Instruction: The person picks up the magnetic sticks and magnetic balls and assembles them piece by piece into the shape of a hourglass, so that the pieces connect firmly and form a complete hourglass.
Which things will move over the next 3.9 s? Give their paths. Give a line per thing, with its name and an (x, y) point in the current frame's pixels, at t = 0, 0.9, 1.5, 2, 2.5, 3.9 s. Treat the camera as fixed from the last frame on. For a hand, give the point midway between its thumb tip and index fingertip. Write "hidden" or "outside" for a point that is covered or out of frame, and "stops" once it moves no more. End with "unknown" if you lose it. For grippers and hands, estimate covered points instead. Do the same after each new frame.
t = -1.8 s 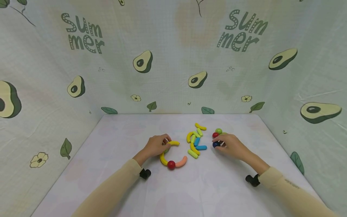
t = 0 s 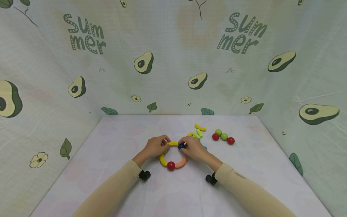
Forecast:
red magnetic ball: (171, 166) (172, 167) (173, 168) (172, 168) (171, 170) (177, 169)
yellow curved magnetic stick: (162, 160) (162, 163) (163, 163) (163, 164) (162, 164) (166, 167)
right hand: (180, 149) (183, 152) (187, 163) (184, 160) (182, 160) (183, 156)

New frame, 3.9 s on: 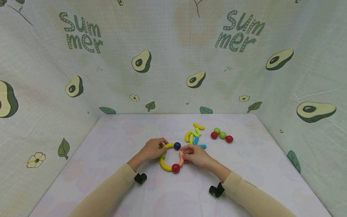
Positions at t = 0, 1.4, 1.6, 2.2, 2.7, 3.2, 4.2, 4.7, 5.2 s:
short blue magnetic stick: (202, 146) (202, 146) (202, 146) (202, 146) (202, 146) (203, 146) (199, 143) (185, 137) (179, 138)
left hand: (168, 149) (167, 156) stops
right hand: (182, 155) (181, 155) (181, 156) (182, 155) (200, 147) (203, 148) (200, 144) (186, 139) (180, 140)

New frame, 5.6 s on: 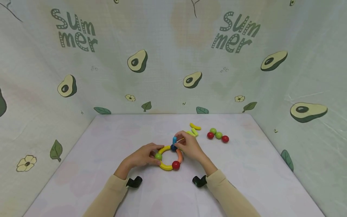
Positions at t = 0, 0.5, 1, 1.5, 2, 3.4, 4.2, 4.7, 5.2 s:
dark blue magnetic ball: (173, 147) (172, 147) (168, 147) (165, 147) stops
red magnetic ball: (176, 165) (177, 164) (181, 159) stops
green magnetic ball: (158, 157) (158, 159) (161, 163) (163, 165) stops
yellow curved magnetic stick: (164, 149) (163, 150) (162, 151) (160, 155) stops
yellow curved magnetic stick: (165, 168) (166, 168) (172, 167) stops
pink curved magnetic stick: (180, 155) (179, 154) hidden hidden hidden (174, 147) stops
short blue magnetic stick: (175, 140) (172, 141) (168, 139) (164, 140) stops
left hand: (163, 156) (163, 154) (162, 153) (160, 146) (164, 142) stops
right hand: (175, 143) (173, 142) (169, 140) (165, 141) (166, 141) (183, 150) stops

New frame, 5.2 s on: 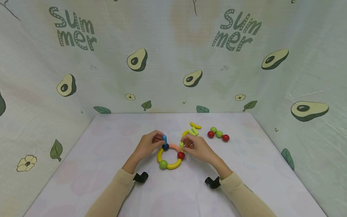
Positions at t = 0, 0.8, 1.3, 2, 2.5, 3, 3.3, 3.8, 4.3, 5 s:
red magnetic ball: (181, 156) (182, 153) (183, 149) stops
green magnetic ball: (163, 165) (167, 164) (170, 164) stops
yellow curved magnetic stick: (175, 166) (178, 164) (181, 160) stops
short blue magnetic stick: (193, 140) (193, 140) (193, 140) (193, 140) (193, 140) (194, 140) (194, 140) (197, 143) (195, 141) (183, 145)
right hand: (182, 148) (183, 147) (184, 144) (182, 141) (191, 137) (192, 140) (194, 143) (197, 146) (196, 145) (183, 149)

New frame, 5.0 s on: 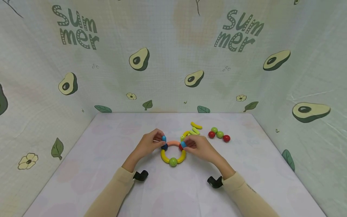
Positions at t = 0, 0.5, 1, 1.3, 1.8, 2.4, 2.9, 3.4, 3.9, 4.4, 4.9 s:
short blue magnetic stick: (184, 145) (179, 148) (175, 153) (174, 154) stops
red magnetic ball: (227, 138) (227, 138) (227, 138) (227, 138) (227, 138) (227, 138) (226, 138) (226, 138) (226, 139) (209, 132) (186, 132)
right hand: (184, 148) (179, 152) (175, 156) (174, 158) (174, 159) (190, 145) (215, 137) (227, 138) (227, 141) (209, 134) (186, 134)

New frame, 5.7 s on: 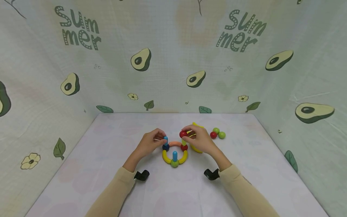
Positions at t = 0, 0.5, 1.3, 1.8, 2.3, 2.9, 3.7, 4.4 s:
red magnetic ball: (183, 134) (181, 134) (176, 135) (175, 135) (175, 134) (175, 135) (174, 135) (176, 137)
left hand: (166, 140) (168, 141) (171, 141) (172, 141) stops
right hand: (183, 136) (182, 136) (177, 137) (176, 137) (176, 136) (181, 142) (175, 158) (180, 153)

